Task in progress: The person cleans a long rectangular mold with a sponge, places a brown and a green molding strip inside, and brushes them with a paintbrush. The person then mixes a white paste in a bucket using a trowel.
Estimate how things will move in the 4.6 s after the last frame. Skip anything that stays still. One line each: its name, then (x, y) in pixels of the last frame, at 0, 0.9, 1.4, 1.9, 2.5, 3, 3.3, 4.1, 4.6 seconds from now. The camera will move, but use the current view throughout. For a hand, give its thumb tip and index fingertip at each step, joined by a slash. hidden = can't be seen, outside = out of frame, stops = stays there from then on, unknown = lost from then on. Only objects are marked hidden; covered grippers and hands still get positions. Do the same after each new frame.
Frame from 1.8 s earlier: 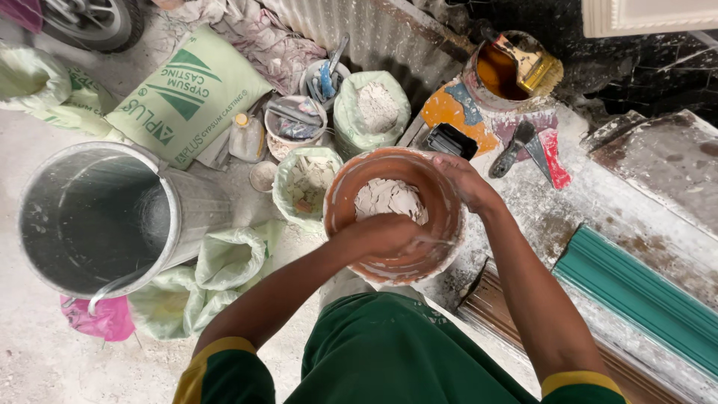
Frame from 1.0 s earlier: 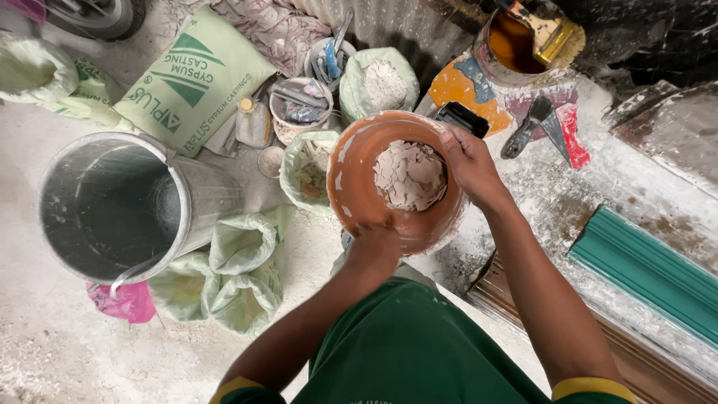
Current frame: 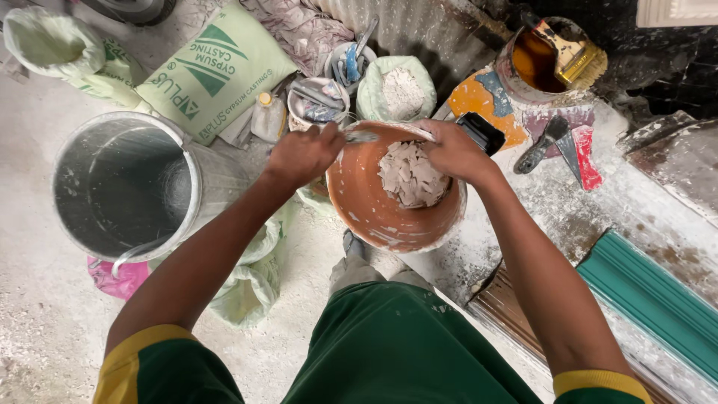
orange plastic bucket: (396, 186) (402, 198) (404, 193) (406, 189) (413, 193) (407, 191) (408, 190) (411, 185) (405, 185)
small plaster-covered scraper: (357, 137) (398, 174) (399, 153) (427, 171) (412, 165) (414, 162) (415, 160) (420, 165) (425, 180)
left hand: (320, 151)/(325, 142) (414, 199)/(414, 197) (407, 174)/(408, 169) (432, 202)/(430, 195) (433, 213)/(432, 210) (433, 197)/(433, 192) (428, 197)/(427, 192) (431, 195)/(427, 194) (405, 171)/(401, 173)
right hand: (429, 150)/(406, 133) (412, 164)/(390, 143) (406, 151)/(398, 136) (415, 148)/(408, 134) (424, 150)/(413, 135) (408, 149)/(401, 136) (410, 148)/(400, 137) (422, 141)/(413, 130) (419, 141)/(411, 131)

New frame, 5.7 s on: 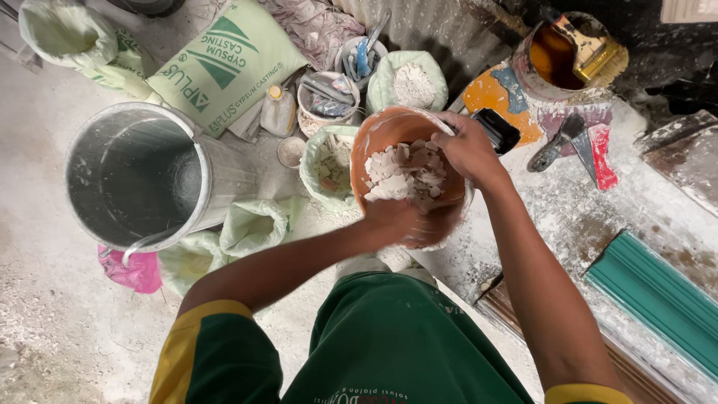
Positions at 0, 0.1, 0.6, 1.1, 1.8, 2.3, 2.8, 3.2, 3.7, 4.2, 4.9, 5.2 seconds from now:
orange plastic bucket: (411, 177) (410, 177) (417, 174) (416, 181) (431, 178) (435, 175) (514, 224) (592, 273) (548, 263) (357, 207) (347, 130) (365, 134)
small plaster-covered scraper: (435, 205) (420, 182) (422, 228) (360, 193) (414, 123) (387, 135) (404, 172) (525, 109) (529, 123) stops
left hand: (406, 211)/(405, 202) (400, 207)/(398, 195) (397, 230)/(402, 215) (367, 226)/(373, 199) (355, 124)/(389, 113) (365, 132)/(366, 130) (398, 182)/(401, 161) (497, 138)/(518, 115) (519, 139)/(527, 123) (300, 224)/(325, 213) (315, 180)/(280, 136) (379, 163)/(372, 124)
right hand: (433, 139)/(428, 120) (435, 138)/(429, 120) (452, 141)/(443, 121) (451, 150)/(444, 128) (464, 135)/(458, 129) (485, 125)/(467, 126) (559, 267)/(569, 233) (648, 341)/(658, 309) (613, 325)/(607, 292) (440, 169)/(419, 167) (388, 142)/(369, 129) (422, 147)/(405, 136)

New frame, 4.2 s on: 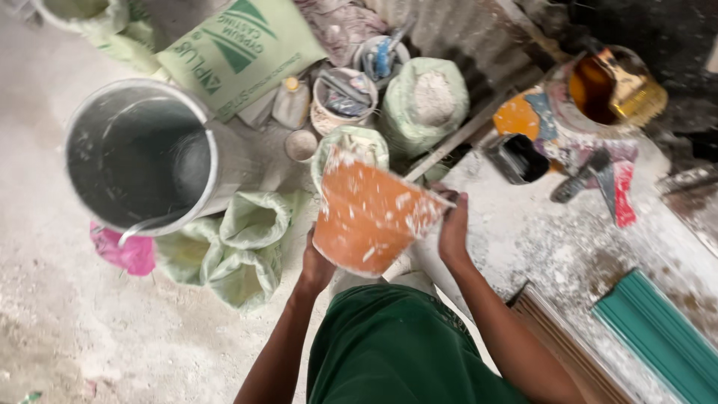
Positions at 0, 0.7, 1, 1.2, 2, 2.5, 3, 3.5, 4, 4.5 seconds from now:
orange plastic bucket: (374, 215) (371, 136) (394, 145) (439, 145) (510, 255) (485, 257) (476, 258) (488, 248) (463, 229) (457, 219)
wide paintbrush: (628, 88) (628, 88) (628, 88) (628, 88) (628, 88) (611, 95) (599, 86) (601, 53) (473, 173) (444, 221)
left hand: (313, 226)/(337, 216) (356, 198)/(328, 150) (415, 182)/(412, 140) (377, 116)/(378, 96) (529, 115)/(527, 117) (616, 82)/(595, 89) (593, 96)/(590, 86) (593, 47)/(592, 25) (459, 177)/(467, 175) (461, 227)/(463, 226)
right hand: (465, 189)/(440, 182) (412, 152)/(393, 137) (446, 162)/(429, 148) (515, 152)/(498, 131) (563, 294)/(566, 267) (542, 281)/(547, 256) (535, 282)/(539, 257) (539, 276)/(530, 263) (490, 284)/(515, 257) (450, 290)/(494, 263)

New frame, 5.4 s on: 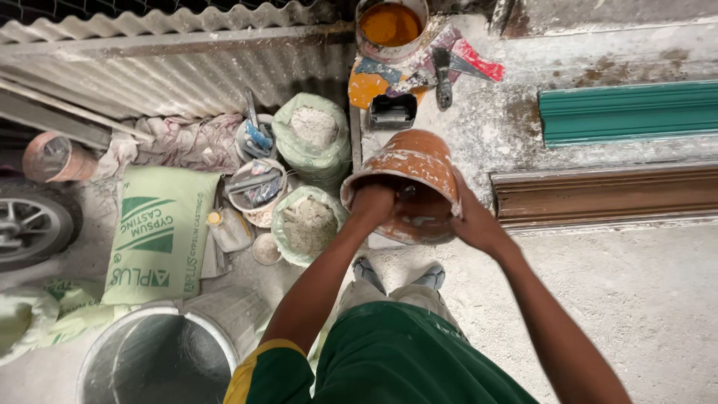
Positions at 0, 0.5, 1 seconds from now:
wide paintbrush: (402, 193) (378, 203) (402, 194)
left hand: (394, 197)/(386, 199) (377, 202)/(379, 197) (395, 202)/(388, 199)
right hand: (448, 221)/(460, 172) (441, 241)/(463, 202) (442, 238)/(463, 182)

